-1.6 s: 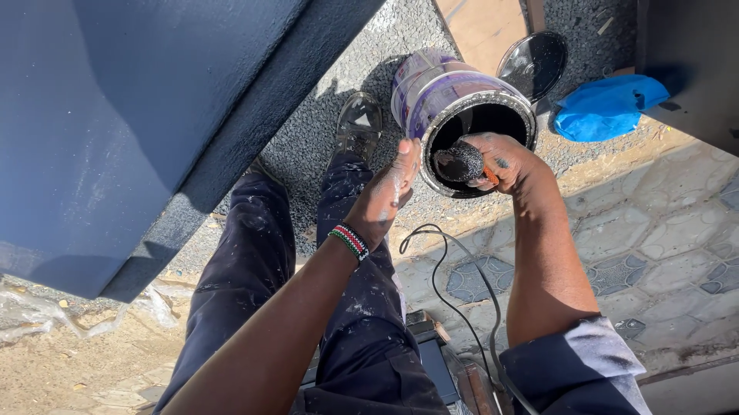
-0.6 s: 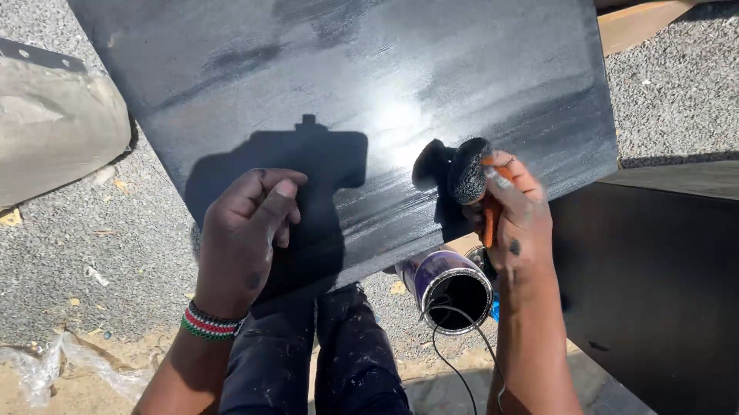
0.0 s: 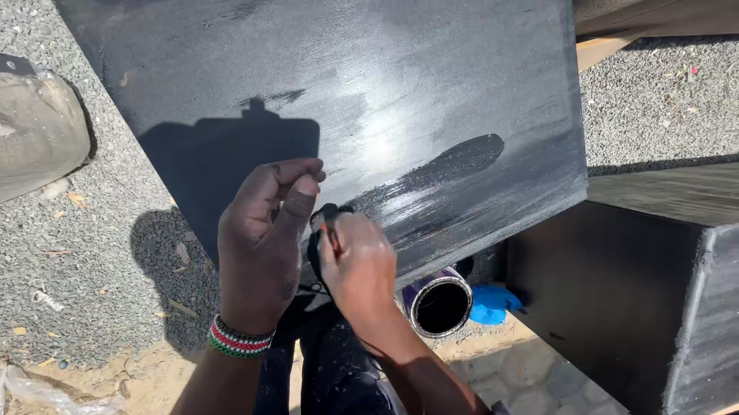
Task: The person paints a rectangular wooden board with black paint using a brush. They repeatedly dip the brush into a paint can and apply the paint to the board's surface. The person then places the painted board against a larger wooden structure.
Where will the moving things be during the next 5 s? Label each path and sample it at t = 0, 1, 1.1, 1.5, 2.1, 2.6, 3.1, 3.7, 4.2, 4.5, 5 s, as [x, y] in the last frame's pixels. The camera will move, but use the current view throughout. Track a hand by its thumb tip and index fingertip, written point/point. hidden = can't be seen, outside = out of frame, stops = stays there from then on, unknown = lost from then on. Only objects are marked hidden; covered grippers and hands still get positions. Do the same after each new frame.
orange paint applicator with black paint-soaked pad: [329, 225] [517, 139] [527, 135] [592, 105] [494, 131] [392, 158] hidden hidden [431, 322] [420, 297] [403, 298]
left hand: [309, 182]/[318, 167] [226, 149]/[241, 131] [261, 159]/[275, 143] [356, 164]/[364, 155] [179, 120]/[199, 110] [355, 163]/[366, 155] [302, 138]/[311, 136] [170, 117]/[190, 114] [445, 309]/[444, 298] [427, 295]/[427, 291] [408, 294]/[403, 291]
right hand: [327, 227]/[337, 248] [223, 295]/[222, 296] [279, 247]/[282, 265] [605, 113]/[604, 110] [274, 231]/[278, 233] [391, 175]/[396, 172] unknown

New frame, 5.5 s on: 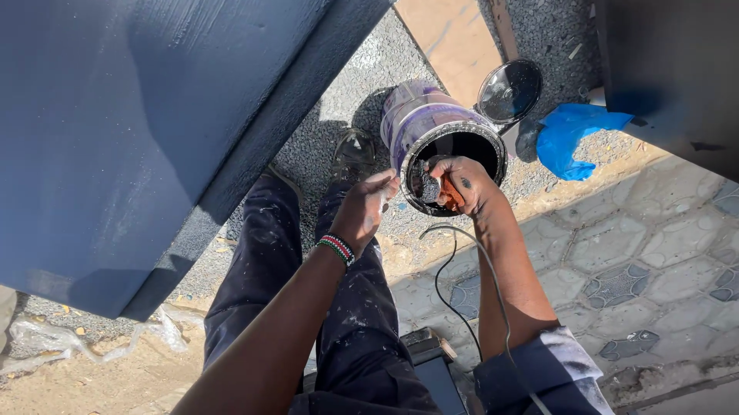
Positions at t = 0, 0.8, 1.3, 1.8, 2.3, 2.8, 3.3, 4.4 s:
orange paint applicator with black paint-soaked pad: [435, 187] [445, 164] [435, 161] [439, 164] [453, 150] [442, 180] [444, 174] outside
left hand: [401, 181]/[399, 172] [405, 169]/[399, 165] [403, 169]/[398, 166] [403, 168]/[403, 163] [399, 170]/[397, 165] [385, 211]/[410, 171] [383, 163]/[393, 171] outside
right hand: [436, 177]/[432, 177] [446, 160]/[451, 152] [454, 151]/[454, 148] [451, 152]/[449, 159] [453, 144]/[456, 141] [449, 171]/[444, 177] [440, 169]/[446, 178] outside

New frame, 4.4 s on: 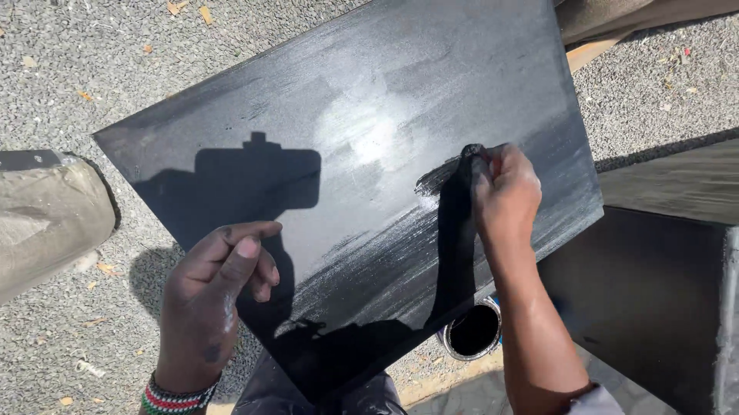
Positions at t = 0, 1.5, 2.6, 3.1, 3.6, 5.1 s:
orange paint applicator with black paint-soaked pad: [476, 161] [291, 272] [558, 90] [468, 130] [281, 230] [446, 311]
left hand: [254, 242]/[279, 229] [126, 199]/[165, 210] [459, 118]/[397, 87] [192, 99]/[126, 89] [83, 136]/[112, 152] [456, 347]/[444, 341]
right hand: [464, 168]/[477, 183] [278, 299]/[278, 290] [567, 95]/[571, 94] [469, 141]/[480, 141] [288, 250]/[296, 237] [449, 319]/[449, 311]

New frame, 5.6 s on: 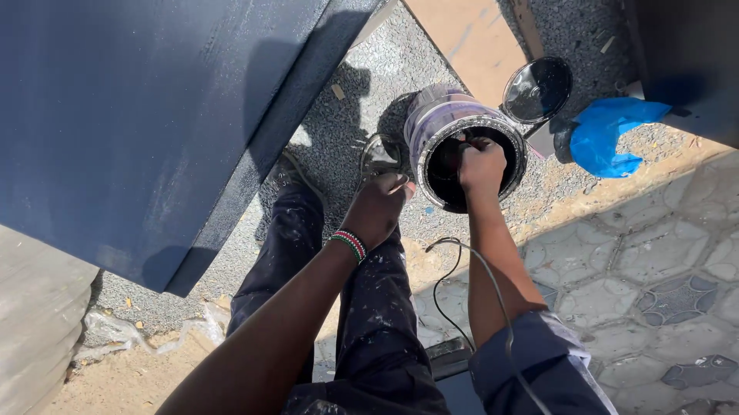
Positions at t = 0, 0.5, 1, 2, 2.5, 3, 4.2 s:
orange paint applicator with black paint-soaked pad: [462, 144] [455, 181] [553, 139] outside outside outside hidden
left hand: [411, 186]/[413, 178] [426, 195]/[426, 173] [305, 148]/[346, 120] outside outside outside outside
right hand: [472, 152]/[470, 146] [458, 172]/[464, 173] [561, 120]/[532, 103] outside outside outside [4, 222]/[10, 235]

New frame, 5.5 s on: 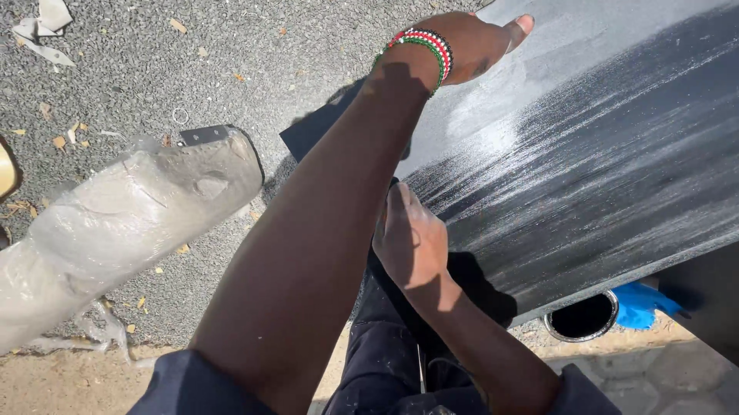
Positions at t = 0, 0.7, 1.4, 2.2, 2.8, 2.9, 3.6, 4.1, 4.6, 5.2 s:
orange paint applicator with black paint-soaked pad: hidden [613, 335] [540, 285] [560, 310] [737, 309] [720, 250] [407, 169] outside outside [672, 16]
left hand: [535, 17]/[469, 67] [619, 334]/[623, 313] [545, 306]/[536, 297] [531, 307]/[521, 291] [617, 262]/[617, 248] [553, 164]/[554, 159] [448, 44]/outside [467, 32]/[454, 47] [458, 33]/[484, 20] [493, 12]/[464, 45]
right hand: [395, 212]/[393, 216] [620, 337]/[617, 332] [543, 292]/[541, 284] [559, 306]/[562, 309] [734, 310]/[726, 292] [718, 255]/[715, 228] [423, 179]/[425, 175] outside [342, 230]/[338, 235] [693, 18]/[696, 17]

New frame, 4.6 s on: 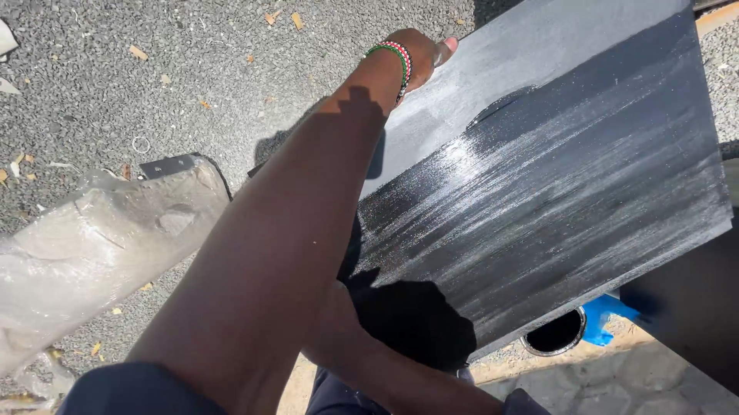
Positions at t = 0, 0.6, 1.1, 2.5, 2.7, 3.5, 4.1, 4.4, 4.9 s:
orange paint applicator with black paint-soaked pad: [649, 38] [608, 55] [486, 112] outside [539, 41] [353, 290] [545, 324] [515, 303] [502, 307]
left hand: [419, 64]/[444, 52] [452, 47]/[426, 75] [457, 52]/[428, 77] [436, 59]/[386, 72] [446, 54]/[389, 65] [461, 93]/[449, 83] [542, 366]/[536, 364] [522, 340]/[508, 332] [500, 325]/[494, 308]
right hand: [313, 263]/[309, 268] [625, 57]/[628, 56] [488, 131]/[501, 114] outside [547, 55]/[556, 52] [354, 293]/[360, 290] [545, 326]/[546, 325] [517, 309]/[515, 304] [513, 308]/[514, 305]

